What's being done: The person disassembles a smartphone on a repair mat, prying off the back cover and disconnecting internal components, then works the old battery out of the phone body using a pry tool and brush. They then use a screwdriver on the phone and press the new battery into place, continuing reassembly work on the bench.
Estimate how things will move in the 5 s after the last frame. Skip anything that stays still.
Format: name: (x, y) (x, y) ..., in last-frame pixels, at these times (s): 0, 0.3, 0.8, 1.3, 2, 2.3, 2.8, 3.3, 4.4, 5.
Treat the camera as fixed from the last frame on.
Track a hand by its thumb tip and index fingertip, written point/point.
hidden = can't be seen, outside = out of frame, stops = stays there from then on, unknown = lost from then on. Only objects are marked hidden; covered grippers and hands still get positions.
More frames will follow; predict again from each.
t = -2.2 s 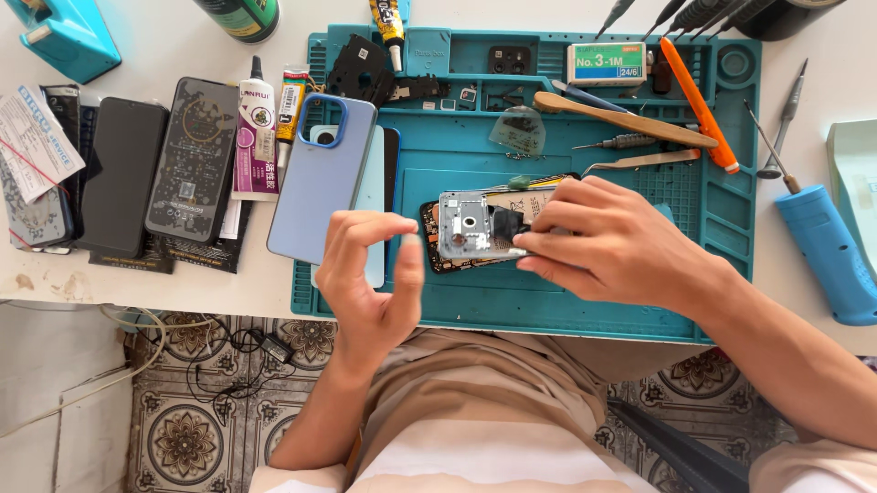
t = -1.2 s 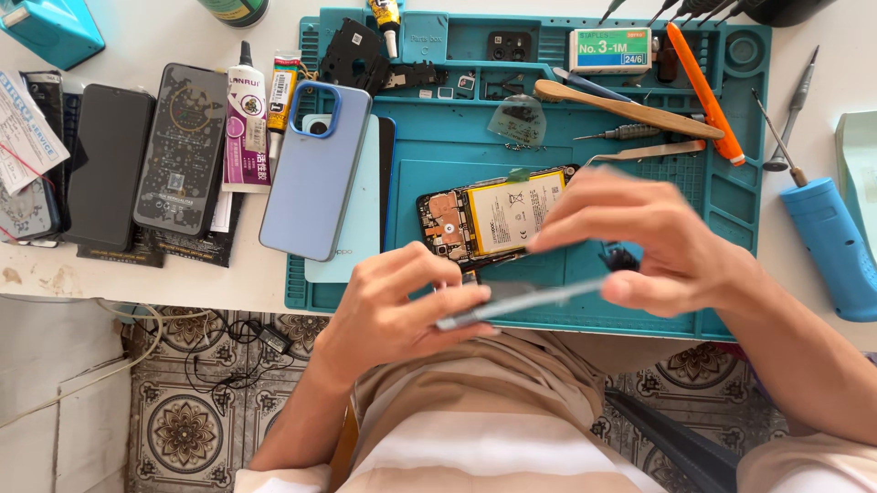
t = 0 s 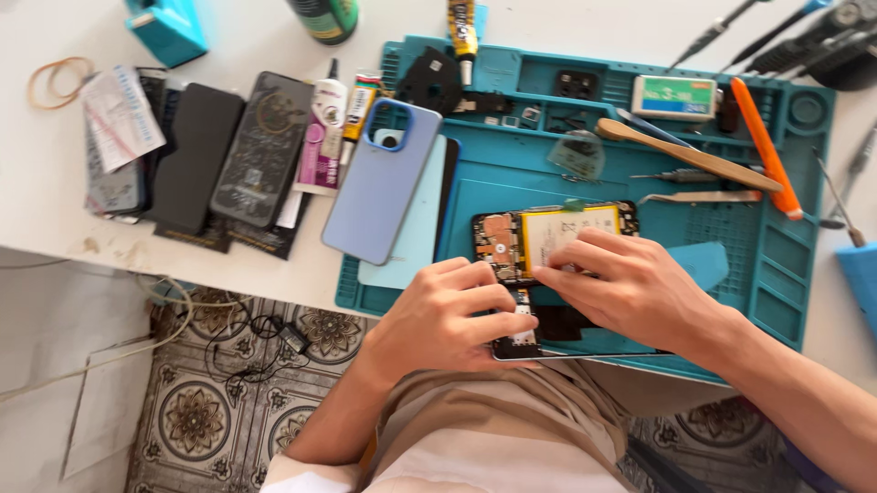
phone mid-frame with light blue rim: (565, 330) (566, 331) (565, 332) (566, 332) (565, 331) (568, 328) (583, 280) (564, 240) stops
left hand: (517, 358)/(525, 329) (517, 359)/(526, 326) (530, 363)/(528, 326) (533, 366)/(528, 326) (536, 366)/(529, 327) (536, 363)/(531, 325) (528, 287)/(518, 257) (513, 233)/(496, 205) (536, 289)/(503, 203) (540, 288)/(504, 205)
right hand: (561, 295)/(540, 272) (567, 302)/(536, 271) (565, 301)/(532, 267) (562, 303)/(530, 268) (564, 296)/(527, 262) (570, 295)/(525, 269) (678, 245)/(661, 193) (631, 235)/(627, 185) (636, 286)/(651, 248) (628, 281)/(649, 243)

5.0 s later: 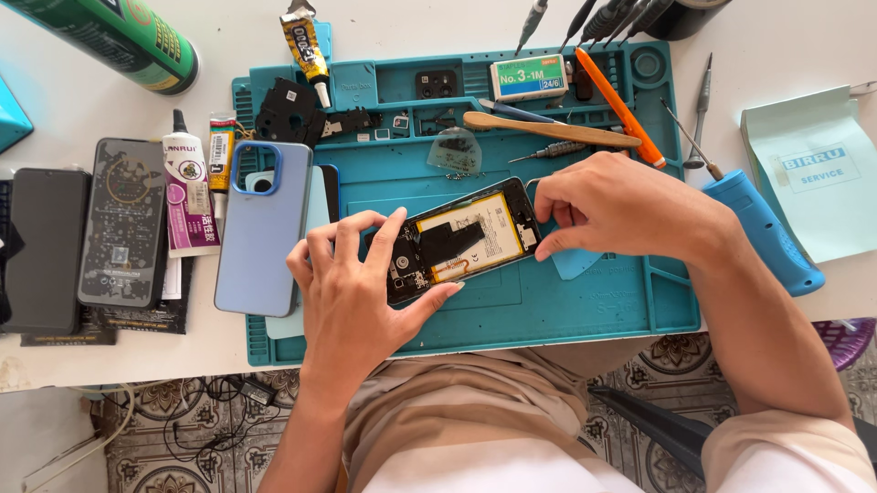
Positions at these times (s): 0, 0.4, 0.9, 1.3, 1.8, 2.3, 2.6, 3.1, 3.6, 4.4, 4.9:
left hand: (455, 290)/(398, 218) (454, 289)/(396, 216) (442, 310)/(380, 228) (426, 301)/(374, 223) (425, 296)/(373, 224) (405, 230)/(395, 212) (343, 222)/(376, 219) (336, 227)/(381, 207) (327, 234)/(371, 209) (353, 234)/(384, 227) (402, 230)/(408, 247)
right hand: (535, 260)/(546, 219) (527, 257)/(564, 210) (532, 258)/(565, 209) (536, 257)/(569, 207) (539, 252)/(519, 169) (531, 252)/(530, 176) (533, 188)/(526, 188) (529, 177)/(524, 178) (506, 202)/(505, 176) (498, 181)/(501, 198) (525, 187)/(536, 200)

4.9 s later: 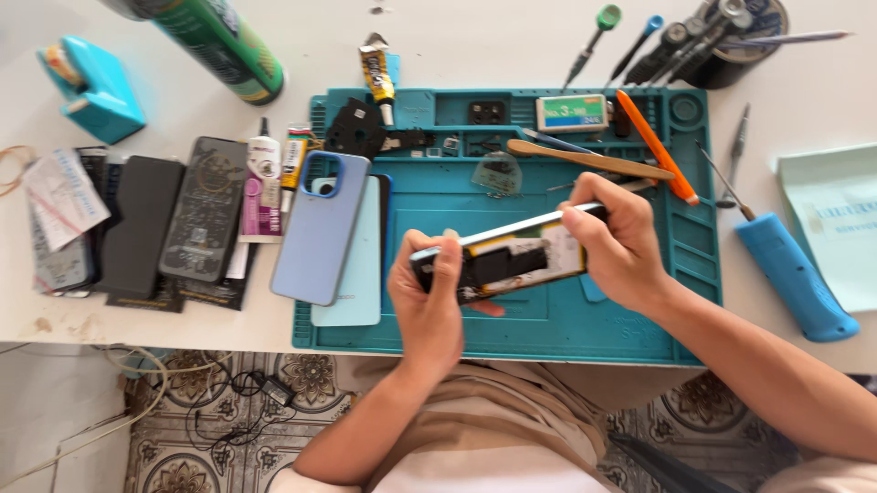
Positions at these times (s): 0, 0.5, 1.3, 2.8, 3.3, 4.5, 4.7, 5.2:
opened smartphone with yellow-edged battery: (510, 256) (532, 267) (515, 252) (498, 228) (497, 238) (504, 281) (505, 273) (509, 276)
phone mid-frame with light blue rim: (510, 252) (534, 260) (516, 250) (498, 228) (497, 238) (504, 281) (505, 273) (509, 276)
wooden toothbrush: (591, 160) (591, 160) (591, 160) (591, 160) (591, 160) (591, 160) (591, 160) (589, 140)
left hand: (448, 242)/(451, 259) (491, 254)/(465, 264) (419, 247)/(454, 250) (399, 246)/(445, 215) (445, 258)/(422, 202) (448, 311)/(455, 244) (471, 314)/(464, 233) (567, 290)/(587, 254)
right hand: (566, 214)/(575, 228) (559, 233)/(600, 245) (594, 172)/(567, 205) (573, 179)/(548, 190) (565, 194)/(560, 163) (572, 316)/(551, 235) (569, 304)/(563, 240) (617, 185)/(611, 164)

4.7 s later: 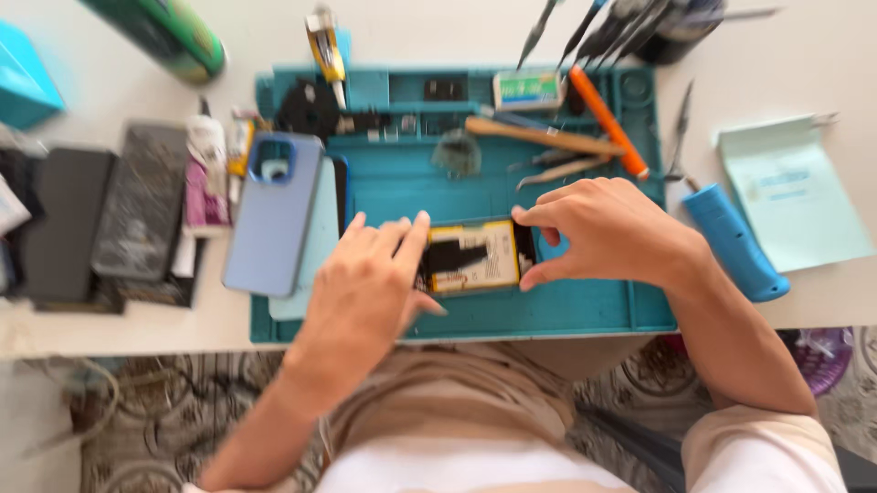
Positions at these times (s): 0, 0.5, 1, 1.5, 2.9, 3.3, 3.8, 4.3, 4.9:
gray ribbed precision screwdriver: (551, 157) (559, 155) (572, 129) (564, 117) (529, 162) (539, 161) (521, 213) (528, 223) (520, 231)
wooden toothbrush: (544, 137) (543, 122) (526, 114) (534, 114) stops
left hand: (434, 301)/(423, 219) (527, 272)/(545, 235) (541, 277)/(532, 225) (458, 268)/(415, 214) (508, 264)/(463, 205) (495, 255)/(456, 203) (468, 242)/(460, 235) (470, 250)/(463, 239) (472, 254)/(467, 252)
right hand: (529, 285)/(522, 222) (571, 166)/(565, 146) (581, 141)/(580, 120) (584, 133)/(592, 108) (539, 163)/(540, 150) (551, 161)/(551, 151) (541, 209)/(533, 196) (542, 224)/(538, 208) (549, 227)/(541, 211)

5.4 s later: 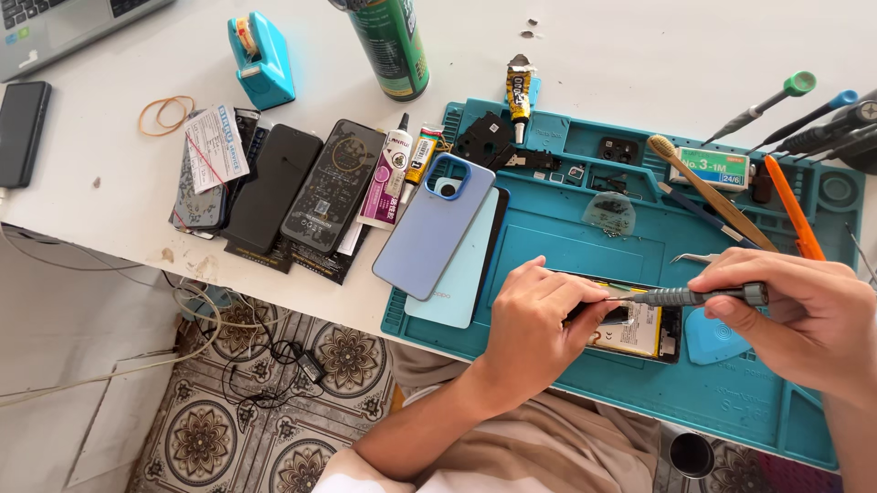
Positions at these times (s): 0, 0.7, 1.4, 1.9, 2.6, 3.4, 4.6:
gray ribbed precision screwdriver: (685, 296) (683, 300) (690, 296) (680, 299) (790, 314) (759, 294) (740, 283)
left hand: (611, 304)/(600, 299) (610, 308)/(607, 305) (612, 308)/(604, 300) (612, 308)/(607, 297) (675, 380)/(661, 270) (678, 372)/(680, 304) (676, 372)/(680, 304)
right hand: (713, 297)/(705, 279) (710, 302)/(708, 284) (711, 291)/(712, 280) (692, 305)/(691, 282) (767, 321)/(865, 297) (737, 300)/(802, 294) (712, 287)/(762, 270)

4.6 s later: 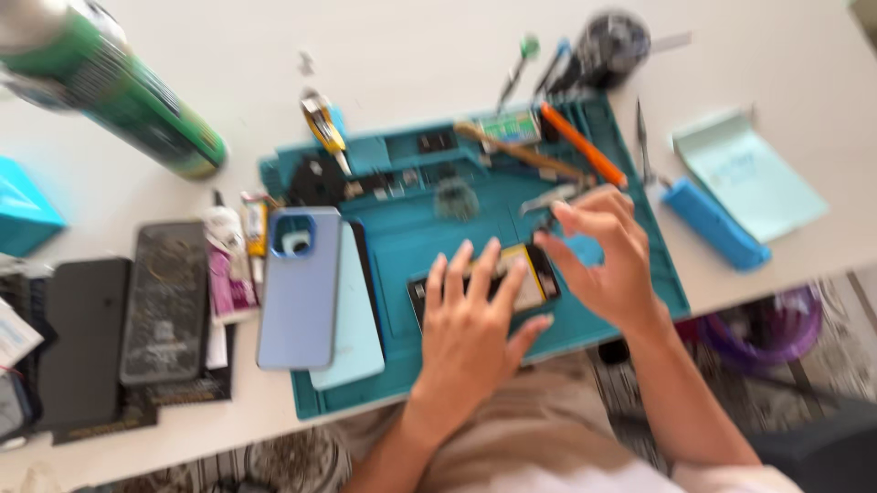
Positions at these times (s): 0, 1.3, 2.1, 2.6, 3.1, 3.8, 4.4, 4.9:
gray ribbed precision screwdriver: (551, 225) (559, 218) (540, 205) (535, 258) (544, 262) (542, 273) (575, 238) (573, 237)
left hand: (545, 317)/(522, 261) (544, 320)/(516, 266) (517, 287)/(472, 241) (494, 281)/(480, 272) (509, 290)/(475, 293) (508, 296)/(475, 298) (536, 318)/(493, 277) (536, 318)/(493, 277)
right hand: (536, 236)/(557, 209) (551, 228)/(583, 198) (538, 223)/(569, 183) (537, 268)/(578, 236) (544, 275)/(591, 241) (537, 286)/(586, 254) (568, 249)/(612, 227) (567, 251)/(603, 226)

